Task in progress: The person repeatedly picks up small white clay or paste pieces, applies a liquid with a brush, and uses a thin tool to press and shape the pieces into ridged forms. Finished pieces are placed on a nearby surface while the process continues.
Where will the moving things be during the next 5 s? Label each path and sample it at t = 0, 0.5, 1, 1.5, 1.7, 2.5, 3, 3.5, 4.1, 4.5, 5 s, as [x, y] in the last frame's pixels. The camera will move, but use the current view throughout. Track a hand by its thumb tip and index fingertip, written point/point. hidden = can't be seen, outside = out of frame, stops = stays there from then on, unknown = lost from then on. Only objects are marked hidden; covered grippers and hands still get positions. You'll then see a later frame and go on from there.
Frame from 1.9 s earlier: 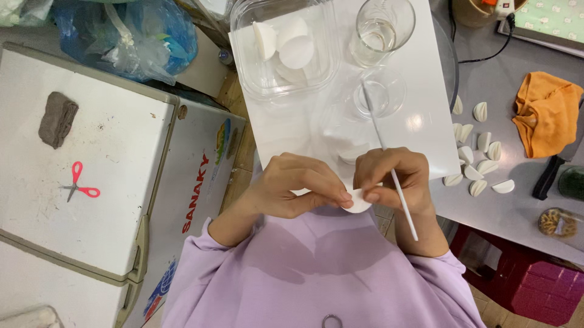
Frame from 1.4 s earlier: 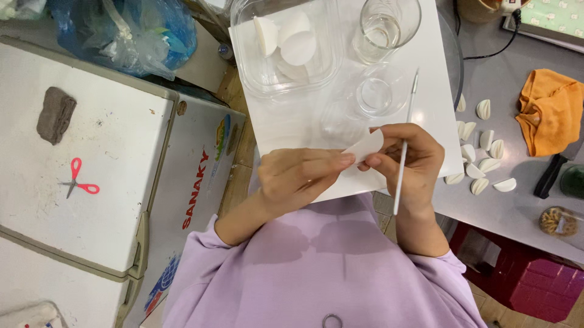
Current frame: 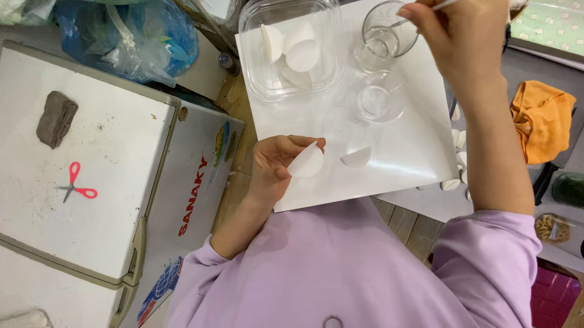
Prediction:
thin white paintbrush: [438, 7] [453, 157] [442, 190] [453, 206] [373, 165] [436, 199] [399, 204] [423, 184] [389, 155] [382, 163] [443, 14]
folded white round piece: [306, 161] [330, 167] [342, 188] [328, 169] [295, 149] [334, 173] [351, 179] [357, 168] [338, 169] [348, 166] [333, 161]
folded white round piece: [357, 157] [357, 157] [357, 157] [357, 157] [357, 157] [377, 191] [373, 171] [363, 168] [342, 168] hidden hidden
left hand: [285, 173]/[302, 154] [302, 171]/[324, 160] [314, 189]/[337, 175] [303, 175]/[325, 159] [269, 160]/[295, 142] [317, 186]/[324, 162] [340, 200]/[342, 169] [340, 184]/[348, 163] [348, 174]/[339, 165] [334, 167]/[339, 162] [323, 159]/[325, 146]
right hand: outside/[412, 7] [467, 119]/[444, 138] [401, 177]/[400, 183] [411, 222]/[397, 181] [357, 184]/[354, 156] [386, 194]/[383, 191] [367, 184]/[362, 187] [367, 178]/[368, 175] [349, 178]/[360, 159] [356, 167]/[357, 157] [406, 14]/[409, 15]

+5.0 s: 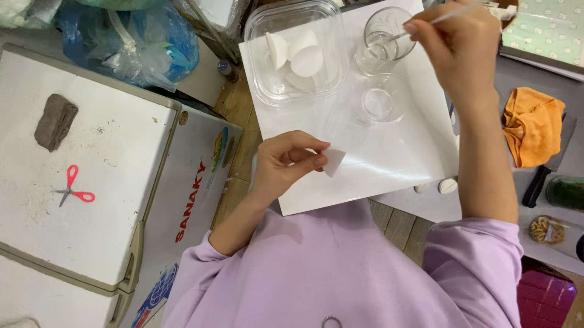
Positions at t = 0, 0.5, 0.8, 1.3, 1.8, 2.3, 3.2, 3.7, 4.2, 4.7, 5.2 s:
thin white paintbrush: [436, 19] [443, 166] [429, 173] [403, 208] [396, 151] [404, 162] [398, 163] [394, 162] [411, 153] [415, 141] [413, 141]
folded white round piece: [332, 160] [324, 151] [332, 158] [329, 153] [361, 174] [374, 165] [366, 165] [361, 165] [373, 157] [362, 137] [362, 135]
folded white round piece: hidden hidden hidden hidden hidden hidden [307, 41] [306, 42] [320, 72] [353, 135] [355, 133]
left hand: [323, 158]/[325, 146] [314, 146]/[318, 136] [319, 151]/[324, 140] [318, 148]/[324, 137] [349, 162]/[352, 157] [300, 64]/[303, 44] [302, 64]/[298, 54] [301, 64]/[296, 57] [311, 74]/[301, 80] [343, 139]/[329, 147] [347, 142]/[332, 151]
right hand: [402, 19]/[404, 21] [413, 151]/[412, 145] [403, 166]/[401, 155] [374, 198]/[370, 189] [365, 165]/[365, 158] [373, 160]/[376, 150] [364, 159]/[370, 152] [359, 161]/[365, 152] [374, 159]/[384, 148] [368, 135]/[381, 133] [367, 134]/[380, 133]

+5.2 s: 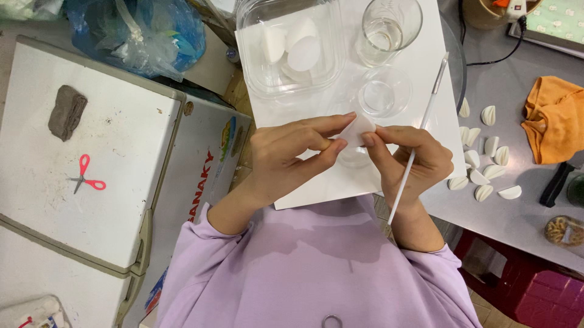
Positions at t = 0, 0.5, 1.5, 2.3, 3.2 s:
thin white paintbrush: [418, 138] [420, 137] [429, 145] [393, 138] [394, 145]
folded white round piece: [362, 132] [362, 134] [370, 133] [348, 138] [357, 165]
left hand: [344, 141]/[328, 150] [341, 140]/[322, 153] [357, 151]/[347, 141] [349, 145]/[344, 129] [356, 183]/[352, 144]
right hand: [368, 130]/[383, 129] [369, 132]/[384, 133] [370, 136]/[383, 137] [346, 142]/[359, 134] [370, 154]/[372, 151]

